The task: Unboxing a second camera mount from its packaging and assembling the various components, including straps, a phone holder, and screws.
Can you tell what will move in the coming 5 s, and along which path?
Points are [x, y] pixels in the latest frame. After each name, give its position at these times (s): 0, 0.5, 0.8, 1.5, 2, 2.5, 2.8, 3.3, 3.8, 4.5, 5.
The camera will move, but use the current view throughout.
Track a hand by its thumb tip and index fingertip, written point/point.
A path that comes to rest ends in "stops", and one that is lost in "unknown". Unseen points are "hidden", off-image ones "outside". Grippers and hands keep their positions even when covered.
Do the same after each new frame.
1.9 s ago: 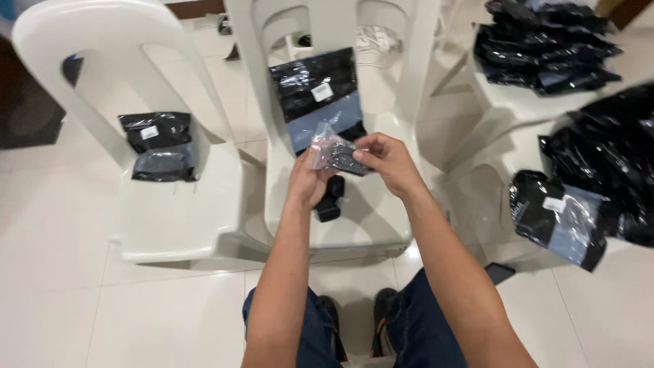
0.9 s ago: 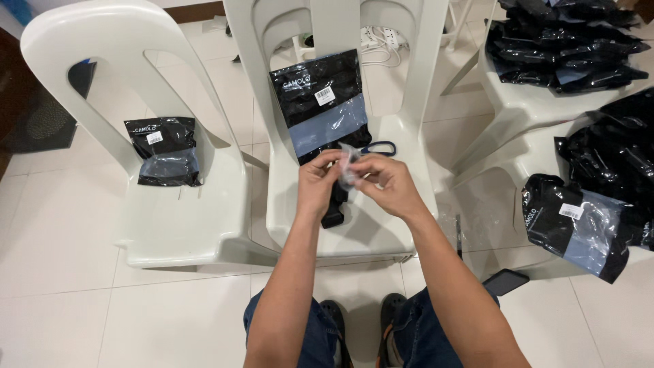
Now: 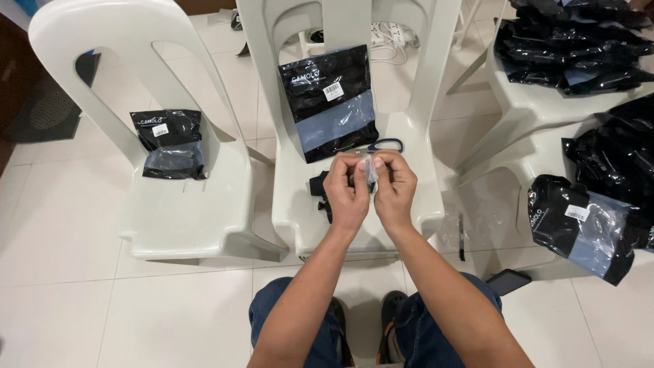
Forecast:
small clear plastic bag: [369, 172] [366, 160] [357, 176] [363, 168] [368, 190] [367, 165] [362, 175] [357, 159] [366, 156] [350, 160] [309, 159]
black phone holder clamp: [371, 184] [360, 185] [354, 186] [357, 176] [368, 196] [364, 189] [362, 184] [351, 163] [361, 157] [364, 171] [368, 187]
left hand: [360, 160]/[365, 166] [365, 157]/[365, 156] [361, 161]/[361, 160] [356, 159]/[352, 150] [373, 187]/[370, 176] [363, 171]/[357, 173] [338, 165]/[344, 162] [313, 148]/[309, 140] [346, 133]/[352, 120] [324, 135]/[333, 137] [279, 146]/[288, 140]
right hand: [380, 157]/[371, 163] [357, 169]/[366, 157] [384, 160]/[385, 165] [368, 166]/[371, 170] [366, 176]/[375, 167] [378, 171]/[380, 163] [381, 162]/[385, 164] [375, 162]/[363, 152] [384, 159]/[376, 154] [382, 170]/[374, 166] [367, 193]/[369, 185]

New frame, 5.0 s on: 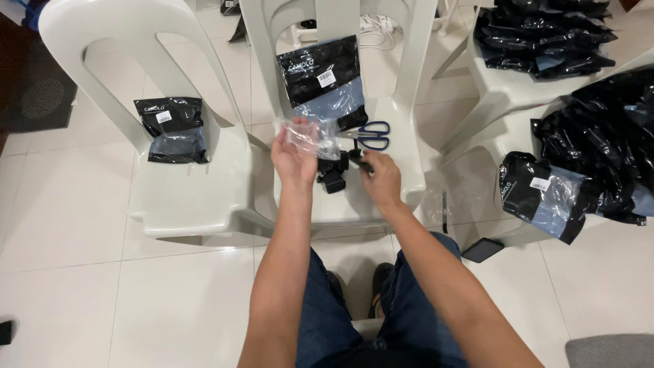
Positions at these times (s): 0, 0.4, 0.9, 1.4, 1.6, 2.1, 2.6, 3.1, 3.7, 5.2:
small clear plastic bag: [310, 138] [342, 153] [471, 142] hidden hidden hidden hidden hidden hidden hidden
black phone holder clamp: [362, 163] [356, 163] [348, 164] [356, 169] [362, 163] [308, 119] [316, 115] [320, 114] [332, 118] [327, 120]
small black screw-in mount adapter: hidden hidden hidden hidden hidden hidden hidden [359, 121] [357, 121] [350, 132]
left hand: [283, 127]/[291, 121] [315, 141]/[314, 139] [346, 166]/[346, 155] [345, 187]/[348, 179] [332, 169]/[333, 163] [313, 128]/[311, 104] [323, 124]/[319, 97] [335, 128]/[321, 96] [345, 133]/[334, 102] [342, 131]/[331, 106]
right hand: [361, 168]/[362, 161] [343, 173]/[366, 141] [463, 152]/[480, 138] [362, 179]/[361, 163] [362, 177]/[361, 167] [344, 136]/[345, 133] [330, 170]/[329, 165] [357, 127]/[366, 112] [353, 127]/[359, 115] [349, 139]/[354, 123]

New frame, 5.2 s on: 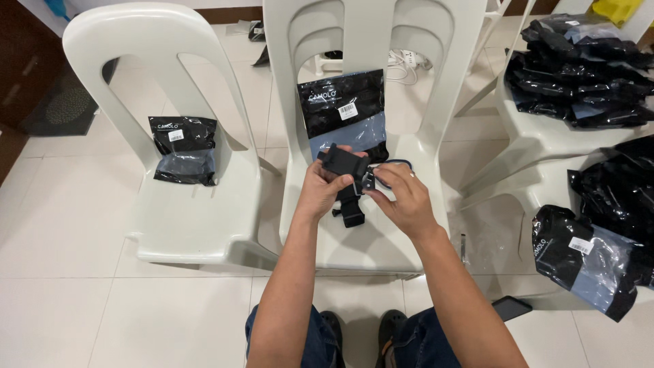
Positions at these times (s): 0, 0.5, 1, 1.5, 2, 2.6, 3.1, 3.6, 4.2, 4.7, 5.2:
black phone holder clamp: [344, 163] [345, 167] [347, 169] [349, 173] [349, 171] [351, 173] [347, 164] [358, 155] [362, 158] [364, 157] [343, 145]
small black screw-in mount adapter: [369, 179] [373, 174] [371, 182] [377, 186] [376, 181] [377, 182] [369, 174] [378, 174] [383, 177] [382, 178] [375, 173]
left hand: [360, 176]/[350, 147] [356, 186]/[348, 153] [360, 188]/[351, 152] [364, 194]/[357, 157] [352, 166]/[355, 147] [355, 163]/[351, 164] [352, 158]/[351, 163] [377, 193]/[372, 165] [380, 180]/[373, 168] [383, 181]/[371, 149] [368, 169]/[336, 144]
right hand: [367, 186]/[375, 170] [370, 186]/[380, 164] [377, 173]/[370, 175] [368, 191]/[374, 179] [370, 186]/[374, 177] [370, 184]/[379, 180] [369, 181]/[375, 173] [375, 178]/[381, 169] [375, 181]/[384, 178] [375, 176]/[381, 175] [381, 173]/[385, 170]

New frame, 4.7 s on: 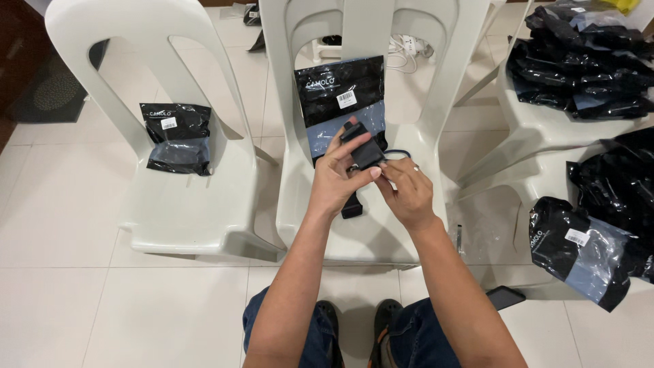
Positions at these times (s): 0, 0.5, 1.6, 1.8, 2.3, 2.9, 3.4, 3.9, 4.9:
black phone holder clamp: [363, 146] [341, 134] [353, 155] [364, 160] [370, 167] [374, 164] [373, 171] [373, 168] [379, 163]
small black screw-in mount adapter: [381, 168] [374, 163] [377, 170] [389, 164] [399, 174] [405, 170] [404, 171] [402, 170] [407, 164]
left hand: [382, 171]/[370, 139] [367, 159]/[334, 132] [368, 153]/[360, 138] [375, 161]/[364, 144] [351, 156]/[349, 161] [355, 169]/[350, 144] [352, 175]/[350, 151] [357, 174]/[352, 152] [345, 154]/[343, 144]
right hand: [374, 166]/[381, 165] [380, 163]/[385, 160] [370, 167]/[379, 158] [373, 170]/[379, 145] [368, 190]/[378, 149] [376, 181]/[385, 151] [376, 184]/[384, 155] [372, 184]/[383, 153] [374, 177]/[389, 148]

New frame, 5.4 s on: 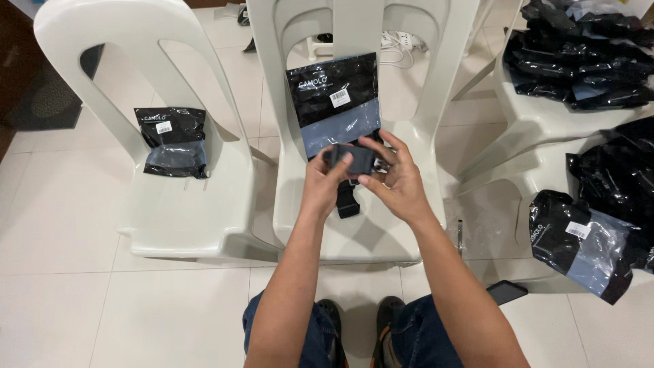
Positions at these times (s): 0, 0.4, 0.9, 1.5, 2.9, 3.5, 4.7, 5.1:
black phone holder clamp: [353, 159] [341, 151] [300, 143] [293, 161] [349, 178] hidden [357, 191] [357, 191]
black elastic head strap with mount: [346, 197] [346, 197] [346, 197] [350, 187] [386, 179] [381, 175] [346, 171] [365, 171]
small black screw-in mount adapter: [380, 166] [369, 162] [329, 152] hidden hidden hidden hidden hidden
left hand: [351, 155]/[348, 147] [353, 150]/[344, 150] [310, 139]/[308, 137] [300, 148]/[303, 154] [362, 167]/[360, 170] [382, 166]/[373, 158] [287, 135]/[295, 132] [314, 136]/[333, 142]
right hand: [358, 178]/[377, 132] [363, 168]/[368, 153] [332, 177]/[343, 176] [371, 190]/[364, 185] [402, 149]/[408, 143] [407, 139]/[397, 135] [413, 152]/[413, 138] [424, 151]/[429, 136]

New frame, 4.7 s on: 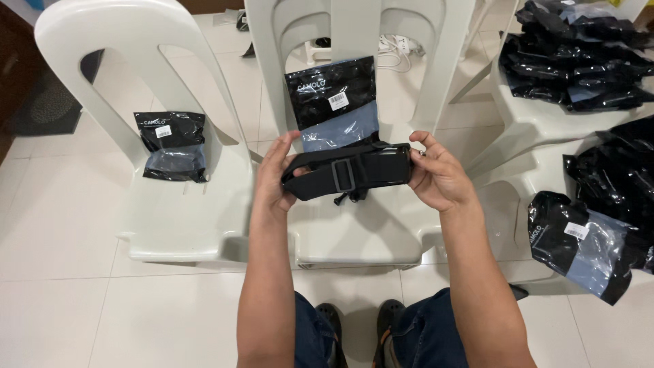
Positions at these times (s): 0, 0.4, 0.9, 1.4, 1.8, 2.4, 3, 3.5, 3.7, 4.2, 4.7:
black elastic head strap with mount: [347, 171] [366, 170] [364, 188] [355, 192] [376, 206] [376, 199] [394, 195] [380, 190] [381, 195] [376, 144] [369, 167]
left hand: [288, 137]/[296, 134] [315, 138]/[334, 144] [325, 170]/[347, 165] [344, 195]/[345, 164] [382, 205]/[382, 169] [382, 202]/[383, 164] [363, 199]/[364, 163] [376, 209]/[382, 158] [366, 191]/[369, 177] [318, 141]/[330, 142] [371, 156]/[368, 174]
right hand: [413, 153]/[413, 139] [424, 152]/[429, 138] [414, 174]/[414, 141] [398, 171]/[385, 149] [380, 160]/[383, 162] [387, 166]/[395, 158] [427, 155]/[438, 141] [392, 169]/[384, 166] [408, 155]/[393, 161] [408, 145]/[395, 120] [389, 151]/[400, 138]

